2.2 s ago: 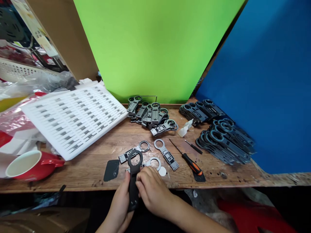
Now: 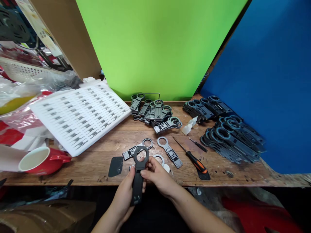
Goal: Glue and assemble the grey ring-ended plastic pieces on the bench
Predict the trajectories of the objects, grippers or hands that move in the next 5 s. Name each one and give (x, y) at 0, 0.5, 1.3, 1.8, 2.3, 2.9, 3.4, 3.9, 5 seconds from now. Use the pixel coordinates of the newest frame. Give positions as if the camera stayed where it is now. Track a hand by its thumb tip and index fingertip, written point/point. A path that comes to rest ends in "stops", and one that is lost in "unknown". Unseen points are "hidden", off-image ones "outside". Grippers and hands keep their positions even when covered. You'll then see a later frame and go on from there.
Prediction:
grey ring-ended plastic piece: (139, 174) (138, 174) (134, 171) (126, 173) (117, 172) (109, 157) (106, 165) (106, 163) hidden
black and orange screwdriver: (193, 159) (193, 159) (193, 159) (193, 159) (188, 152) (145, 196) (147, 199) stops
left hand: (136, 166)/(145, 168) (137, 165)/(146, 169) (130, 161)/(137, 156) (125, 168)/(129, 163) (116, 164)/(124, 159) (109, 155)/(112, 151) (109, 168)/(105, 156) (105, 163)/(108, 157) unknown
right hand: (141, 172)/(141, 164) (140, 171)/(143, 165) (143, 173)/(137, 162) (130, 181)/(130, 178) (181, 159)/(179, 156) (155, 200)/(149, 192) (155, 193)/(149, 196) (155, 191)/(149, 193) (156, 191)/(150, 197)

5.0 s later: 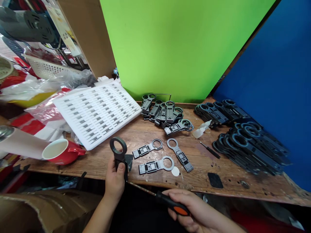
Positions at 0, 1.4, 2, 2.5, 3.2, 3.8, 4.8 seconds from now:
grey ring-ended plastic piece: hidden (119, 159) (138, 150) (158, 171) (153, 170) (146, 149) (150, 159)
black and orange screwdriver: (162, 197) (155, 193) (193, 170) (205, 164) stops
grey ring-ended plastic piece: (156, 166) (156, 166) (156, 166) (156, 166) (156, 166) (158, 164) (152, 173)
right hand: (168, 193)/(162, 198) (161, 194)/(155, 203) (200, 172)/(192, 167) (166, 181)/(164, 166) (162, 169)/(160, 168) (171, 163)/(167, 155) (166, 154)/(164, 147)

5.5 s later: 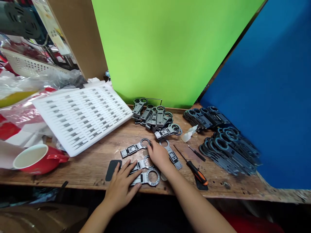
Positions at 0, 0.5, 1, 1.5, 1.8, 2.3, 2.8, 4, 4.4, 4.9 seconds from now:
grey ring-ended plastic piece: hidden hidden hidden hidden hidden outside (70, 197) (102, 158) stops
grey ring-ended plastic piece: hidden hidden hidden hidden hidden outside (97, 187) (123, 178) (121, 181) (121, 185)
left hand: (137, 183)/(143, 169) (138, 185)/(143, 171) outside outside outside unknown
right hand: (149, 145)/(150, 141) (149, 149)/(148, 145) (143, 155)/(147, 149) unknown

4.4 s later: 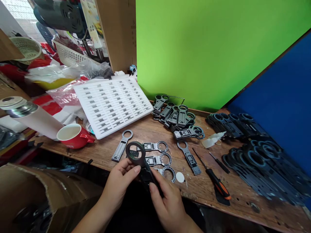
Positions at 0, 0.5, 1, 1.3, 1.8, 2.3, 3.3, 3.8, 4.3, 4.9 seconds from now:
grey ring-ended plastic piece: (144, 170) (144, 174) (142, 170) (142, 172) (144, 166) (149, 167) (148, 165) (145, 167) (153, 178) (137, 170)
left hand: (141, 165)/(142, 161) (140, 163)/(141, 167) (138, 167)/(142, 155) (134, 169)/(143, 156) (139, 167)/(146, 157) (146, 161)/(152, 157) (145, 162)/(148, 158) (148, 156)/(145, 152) (154, 174)/(153, 167) (134, 149)/(140, 145)
right hand: (151, 186)/(148, 168) (153, 177)/(146, 168) (151, 187)/(148, 175) (150, 189)/(146, 182) (154, 181)/(150, 173) (155, 171)/(156, 156) (149, 176)/(147, 175) (148, 177)/(148, 161) (146, 171)/(142, 177) (150, 187)/(149, 173)

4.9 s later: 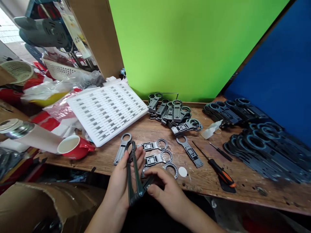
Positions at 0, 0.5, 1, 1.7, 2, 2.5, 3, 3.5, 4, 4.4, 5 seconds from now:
grey ring-ended plastic piece: (134, 172) (138, 172) (134, 172) (141, 169) (140, 170) (146, 177) (162, 193) (167, 192) (167, 192) (167, 190) (164, 189)
left hand: (130, 152)/(137, 147) (131, 152)/(137, 147) (134, 157)/(139, 154) (143, 163)/(143, 159) (143, 163)/(142, 160) (149, 168)/(149, 166) (167, 184)/(166, 194) (171, 192)/(170, 194) (173, 191)/(172, 195) (173, 191)/(171, 195) (168, 187)/(168, 193)
right hand: (147, 187)/(146, 173) (152, 184)/(146, 181) (144, 197)/(139, 183) (142, 203)/(135, 188) (142, 208)/(135, 194) (153, 193)/(151, 173) (155, 154)/(164, 171) (168, 152)/(170, 174) (167, 147)/(169, 167) (164, 145)/(167, 165) (153, 163)/(157, 166)

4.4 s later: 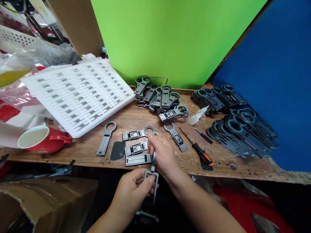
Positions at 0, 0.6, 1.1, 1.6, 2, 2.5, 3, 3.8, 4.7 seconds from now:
grey ring-ended plastic piece: (151, 177) (148, 176) (147, 173) (149, 173) (151, 172) (151, 172) (152, 173) (163, 179) (137, 160)
left hand: (157, 177)/(155, 181) (153, 174)/(152, 178) (152, 169)/(151, 174) (154, 170)/(150, 178) (154, 169)/(150, 182) (155, 171)/(153, 175) (156, 174)/(158, 176) (155, 174)/(164, 171) (134, 155)/(144, 155)
right hand: (148, 132)/(151, 152) (137, 152)/(141, 154) (141, 143)/(143, 151) (143, 140)/(144, 149) (150, 139)/(147, 147) (146, 145)/(145, 147) (145, 145)/(145, 149) (146, 144)/(145, 148) (151, 161)/(150, 138)

